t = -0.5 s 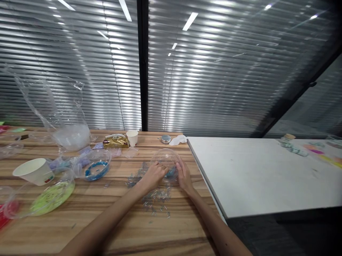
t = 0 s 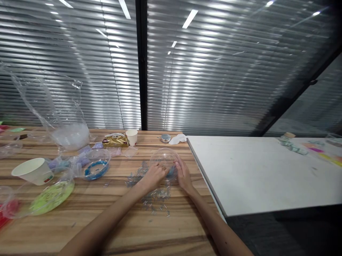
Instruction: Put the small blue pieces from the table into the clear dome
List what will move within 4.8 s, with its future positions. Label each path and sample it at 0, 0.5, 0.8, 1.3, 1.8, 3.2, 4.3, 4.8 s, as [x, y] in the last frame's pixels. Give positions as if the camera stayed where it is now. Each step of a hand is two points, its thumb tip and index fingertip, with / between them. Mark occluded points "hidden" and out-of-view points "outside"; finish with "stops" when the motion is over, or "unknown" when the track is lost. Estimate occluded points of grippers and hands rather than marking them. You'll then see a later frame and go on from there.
left hand: [162, 176]/[166, 176] [162, 176]/[165, 176] [163, 176]/[166, 176] [163, 176]/[166, 176] [163, 177]/[166, 176] [160, 171]/[164, 173] [162, 172]/[164, 174] [161, 169]/[163, 172]

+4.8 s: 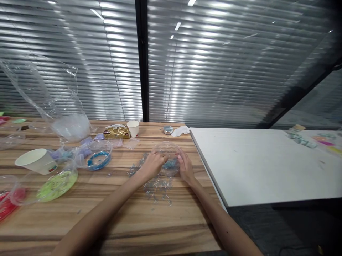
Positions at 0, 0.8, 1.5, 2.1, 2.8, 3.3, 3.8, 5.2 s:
left hand: [162, 161]/[165, 163] [162, 161]/[165, 164] [163, 161]/[166, 162] [161, 160]/[166, 162] [164, 162]/[167, 163] [167, 163]/[168, 163] [169, 163]/[168, 163] [169, 166]/[170, 166]

